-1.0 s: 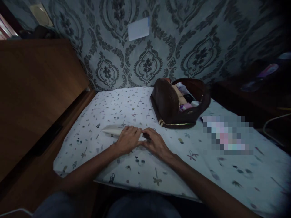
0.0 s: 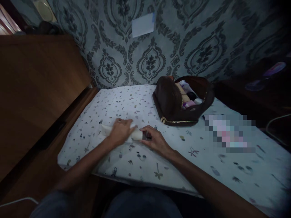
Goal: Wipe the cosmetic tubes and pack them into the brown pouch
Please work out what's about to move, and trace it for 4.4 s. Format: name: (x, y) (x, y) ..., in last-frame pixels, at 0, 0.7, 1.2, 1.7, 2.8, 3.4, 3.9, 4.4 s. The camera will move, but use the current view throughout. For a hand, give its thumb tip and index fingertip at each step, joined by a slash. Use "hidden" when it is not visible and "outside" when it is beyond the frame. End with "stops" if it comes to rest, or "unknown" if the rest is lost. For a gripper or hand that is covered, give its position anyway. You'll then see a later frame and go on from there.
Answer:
cream cosmetic tube: (124, 132) (125, 136) (125, 134) (121, 134) (122, 132) (138, 120) (130, 141) (130, 135)
white wipe: (134, 128) (110, 129) (109, 125) (133, 133) (105, 134) (123, 122) (127, 109) (118, 126)
left hand: (134, 128)/(135, 126) (112, 129)/(108, 129) (110, 122)/(108, 123) (136, 134)/(132, 133) (110, 139)/(109, 134) (125, 119)/(127, 118) (131, 108)/(127, 97) (120, 107)/(123, 103)
right hand: (140, 139)/(140, 132) (139, 141)/(139, 134) (141, 140)/(138, 132) (138, 142)/(138, 135) (135, 132)/(135, 123) (147, 109)/(139, 110) (130, 125)/(128, 115) (127, 132)/(122, 117)

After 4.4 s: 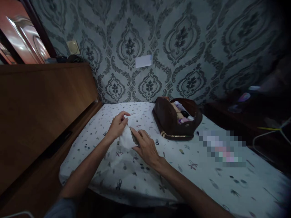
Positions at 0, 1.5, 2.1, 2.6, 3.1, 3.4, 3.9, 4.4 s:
cream cosmetic tube: (135, 145) (133, 155) (135, 154) (135, 146) (136, 144) (135, 143) (141, 160) hidden
white wipe: (126, 136) (119, 143) (127, 145) (122, 131) (126, 133) (131, 127) (142, 129) (153, 158)
left hand: (128, 119)/(130, 116) (115, 129)/(119, 132) (128, 133)/(127, 140) (122, 123)/(125, 125) (127, 126)/(134, 131) (131, 126)/(132, 131) (139, 128)/(143, 123) (148, 157)/(149, 140)
right hand: (133, 143)/(129, 128) (124, 147)/(124, 134) (134, 156)/(128, 142) (136, 156)/(133, 146) (135, 153)/(130, 140) (130, 147)/(130, 138) (135, 133)/(129, 139) unknown

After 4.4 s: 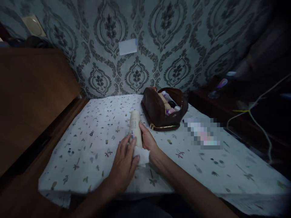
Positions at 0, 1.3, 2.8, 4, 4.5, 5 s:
cream cosmetic tube: hidden (129, 142) (132, 128) (210, 76) (174, 86) hidden
white wipe: (142, 156) hidden hidden (154, 99) (157, 100) (164, 102)
left hand: (137, 155)/(136, 138) (128, 142)/(128, 133) (119, 113)/(115, 108) (157, 96)/(152, 95) (159, 97)/(157, 96) (165, 100)/(166, 99)

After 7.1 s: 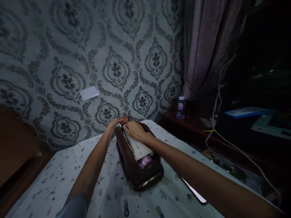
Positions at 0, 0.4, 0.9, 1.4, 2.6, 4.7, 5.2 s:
brown leather pouch: (138, 156) (138, 156) (138, 155) (138, 155) (137, 159) hidden (134, 162)
left hand: (123, 118)/(121, 120) (123, 121)/(120, 122) (124, 125)/(124, 124) (124, 130)/(127, 127) (132, 143)/(138, 142) outside outside

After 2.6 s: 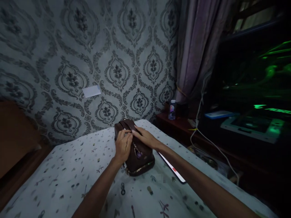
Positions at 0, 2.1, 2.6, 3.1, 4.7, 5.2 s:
left hand: (131, 135)/(136, 135) outside outside outside/(80, 216) (119, 120)/(118, 121) (120, 118)/(118, 118)

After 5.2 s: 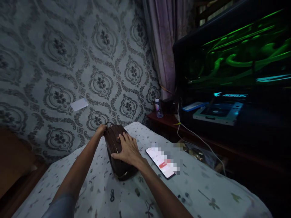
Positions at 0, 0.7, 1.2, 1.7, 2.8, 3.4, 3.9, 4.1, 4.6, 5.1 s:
left hand: (109, 125)/(108, 126) (110, 126)/(107, 129) (111, 124)/(109, 127) (116, 120)/(115, 120) (115, 122)/(113, 125) (112, 123)/(112, 126) (109, 126)/(108, 127) (108, 127)/(106, 129) (106, 126)/(107, 130) (109, 133)/(109, 134)
right hand: (112, 156)/(119, 134) (113, 155)/(114, 142) (114, 153)/(114, 142) (114, 152)/(115, 142) (115, 153)/(116, 139) (114, 151)/(118, 136) (115, 157)/(118, 140) (117, 158)/(119, 142) (119, 153)/(121, 143) (118, 154)/(120, 143)

